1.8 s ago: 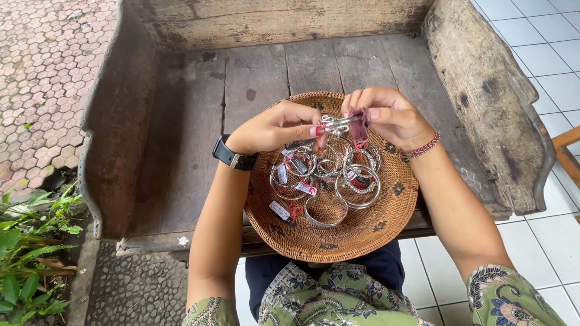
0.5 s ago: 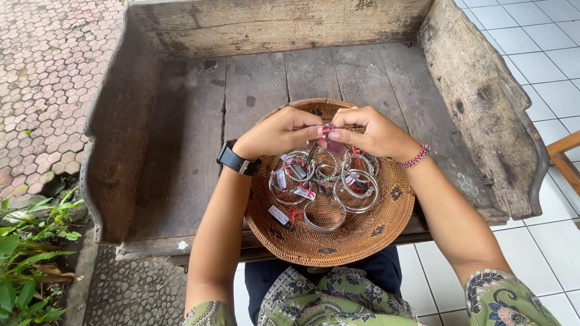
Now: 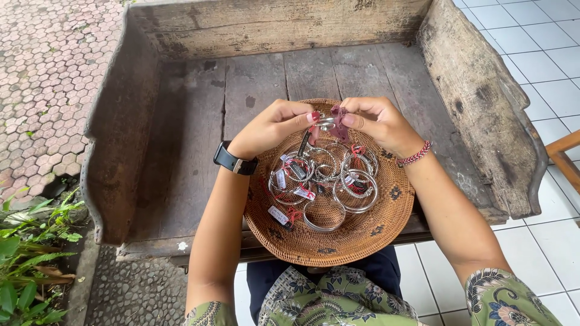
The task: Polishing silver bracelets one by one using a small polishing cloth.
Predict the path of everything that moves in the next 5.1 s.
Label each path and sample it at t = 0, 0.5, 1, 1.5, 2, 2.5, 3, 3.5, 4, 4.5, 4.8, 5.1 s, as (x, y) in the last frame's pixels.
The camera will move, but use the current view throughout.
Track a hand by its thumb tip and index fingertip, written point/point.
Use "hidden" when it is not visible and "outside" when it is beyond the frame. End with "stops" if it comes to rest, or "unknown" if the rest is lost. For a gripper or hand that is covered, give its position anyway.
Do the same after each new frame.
silver bracelet: (325, 122) (323, 127) (324, 129) (320, 134) (329, 127) (323, 134) (331, 126) (321, 135) (321, 135) (330, 128) (321, 139) (328, 134)
maroon polishing cloth: (340, 124) (336, 126) (339, 129) (329, 132) (343, 124) (334, 132) (348, 125) (334, 134) (333, 134) (348, 128) (332, 138) (346, 133)
left hand: (318, 113)/(320, 137) (322, 122)/(324, 130) (324, 125)/(325, 134) (322, 129)/(323, 136) (326, 125)/(329, 133) (321, 130)/(325, 136) (320, 124)/(326, 132) (322, 132)/(327, 136) stops
right hand: (340, 115)/(341, 127) (335, 118)/(337, 128) (344, 113)/(332, 124) (333, 128)/(325, 130) (346, 118)/(345, 127) (337, 127)/(331, 135) (354, 118)/(349, 125) (335, 131)/(332, 137) (333, 129)/(329, 136) (351, 118)/(347, 127) (333, 135)/(332, 141) (349, 123)/(347, 133)

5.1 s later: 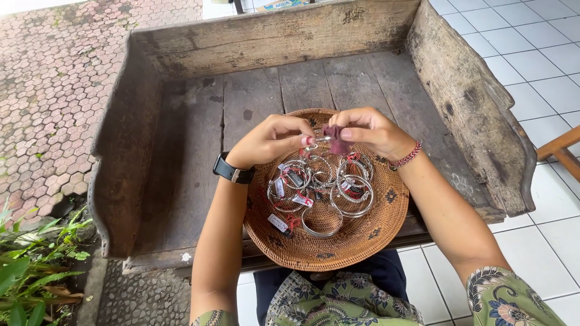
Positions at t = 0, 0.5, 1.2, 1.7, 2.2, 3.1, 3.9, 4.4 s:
maroon polishing cloth: (337, 139) (329, 144) (335, 143) (316, 135) (316, 124) (327, 149) (342, 141) (342, 145)
left hand: (312, 139)/(315, 149) (316, 143)/(319, 150) (314, 143)/(316, 152) (312, 134)/(315, 145) (310, 124)/(313, 137) (316, 142)/(320, 151) (309, 137)/(311, 149) (310, 140)/(312, 150)
right hand: (339, 130)/(338, 139) (331, 139)/(333, 148) (337, 136)/(339, 145) (319, 132)/(318, 133) (323, 122)/(321, 121) (326, 143)/(327, 151) (341, 132)/(343, 142) (343, 136)/(344, 144)

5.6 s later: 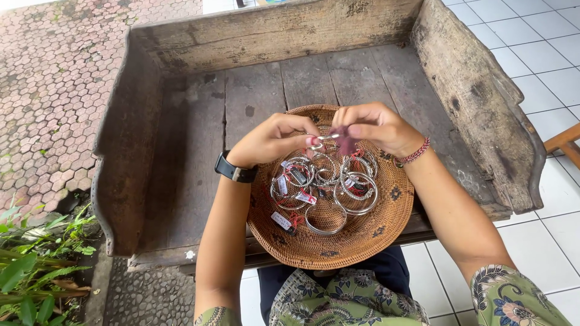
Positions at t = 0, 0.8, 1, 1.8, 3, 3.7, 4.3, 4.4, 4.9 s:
silver bracelet: (324, 139) (328, 143) (324, 144) (336, 123) (329, 149) (329, 142) (329, 134) (332, 138) (330, 142)
maroon polishing cloth: (343, 139) (347, 142) (335, 143) (362, 125) (339, 145) (342, 142) (351, 133) (354, 133) (346, 143)
left hand: (316, 141)/(320, 150) (320, 150)/(327, 164) (325, 142)/(331, 160) (313, 139)/(322, 156) (327, 149)/(325, 167) (326, 145)/(329, 162) (317, 138)/(324, 154) (319, 142)/(328, 160) (321, 144)/(327, 160)
right hand: (344, 130)/(344, 142) (348, 130)/(352, 141) (333, 134)/(334, 147) (370, 116)/(365, 124) (339, 134)/(341, 143) (341, 132)/(343, 145) (354, 124)/(354, 136) (355, 117)/(356, 130) (344, 133)/(344, 144)

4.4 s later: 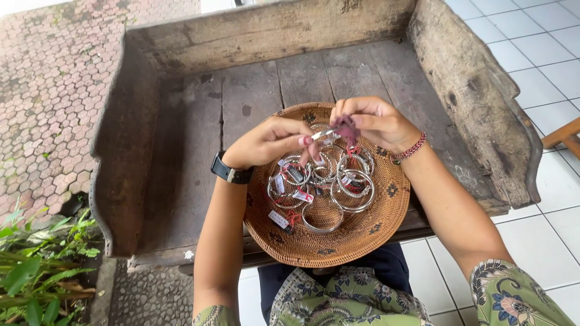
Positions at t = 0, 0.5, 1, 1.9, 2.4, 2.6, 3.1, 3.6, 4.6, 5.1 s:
silver bracelet: (324, 136) (323, 140) (321, 141) (315, 116) (317, 126) (317, 135) (320, 131) (320, 135) (319, 142) (318, 145)
maroon polishing cloth: (347, 130) (339, 141) (334, 143) (330, 120) (340, 114) (337, 132) (335, 134) (328, 141) (330, 134) (330, 136)
left hand: (311, 140)/(320, 158) (314, 142)/(320, 158) (313, 140)/(315, 157) (299, 112)/(307, 133) (311, 129)/(317, 147) (309, 135)/(314, 153) (313, 129)/(322, 142) (318, 139)/(315, 157) (322, 140)/(315, 160) (316, 140)/(309, 161)
right hand: (348, 114)/(349, 127) (337, 130)/(338, 141) (335, 133)/(336, 144) (333, 114)/(328, 117) (347, 104)/(340, 114) (340, 123)/(337, 134) (338, 126)/(336, 133) (330, 134)/(329, 137) (323, 138)/(324, 139) (334, 130)/(334, 137)

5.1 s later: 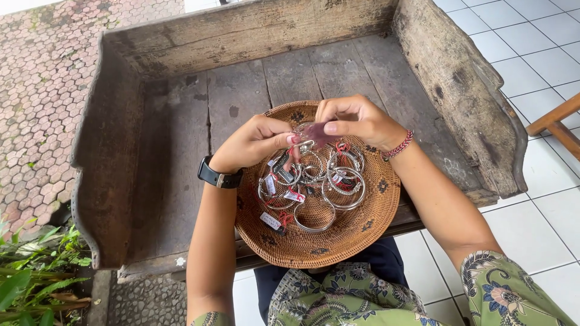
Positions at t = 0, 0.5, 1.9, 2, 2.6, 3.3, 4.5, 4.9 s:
silver bracelet: (305, 144) (308, 148) (308, 147) (310, 145) (307, 142) (300, 131) (314, 147) (317, 148)
maroon polishing cloth: (317, 134) (311, 138) (315, 141) (326, 137) (317, 135) (301, 121) (336, 143) (338, 144)
left hand: (303, 139)/(297, 161) (306, 144)/(307, 157) (306, 144)/(306, 156) (305, 145)/(308, 159) (304, 139)/(312, 148) (297, 124)/(301, 137) (305, 157)/(313, 162) (303, 160)/(313, 163)
right hand: (321, 128)/(322, 135) (315, 139)/(315, 140) (320, 137)/(324, 141) (324, 132)/(329, 139) (317, 129)/(317, 136) (307, 120)/(304, 115) (336, 133)/(339, 141) (339, 135)/(340, 142)

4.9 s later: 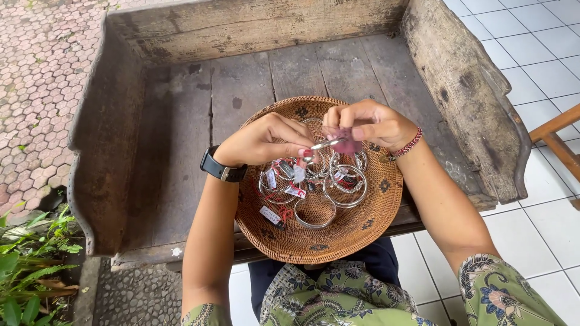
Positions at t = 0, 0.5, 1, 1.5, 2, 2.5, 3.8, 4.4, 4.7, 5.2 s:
silver bracelet: (325, 144) (320, 144) (314, 124) (322, 140) (319, 143) (320, 142) (315, 145) (314, 149) (321, 148) (315, 149)
maroon polishing cloth: (346, 141) (340, 140) (339, 120) (346, 136) (338, 143) (333, 141) (325, 145) (328, 143) (340, 143) (327, 143)
left hand: (311, 156)/(321, 159) (314, 151)/(325, 157) (314, 137)/(321, 146) (307, 147)/(312, 160) (309, 149)/(309, 165) (313, 148)/(311, 164) (316, 143)/(316, 160) (315, 145)/(322, 160) (312, 150)/(317, 168) (313, 145)/(329, 153)
right hand: (347, 132)/(348, 140) (341, 132)/(343, 140) (339, 110)/(335, 123) (347, 127)/(349, 138) (336, 134)/(340, 144) (333, 135)/(336, 146) (320, 139)/(322, 149) (327, 139)/(329, 148) (342, 136)/(344, 145) (323, 142)/(324, 152)

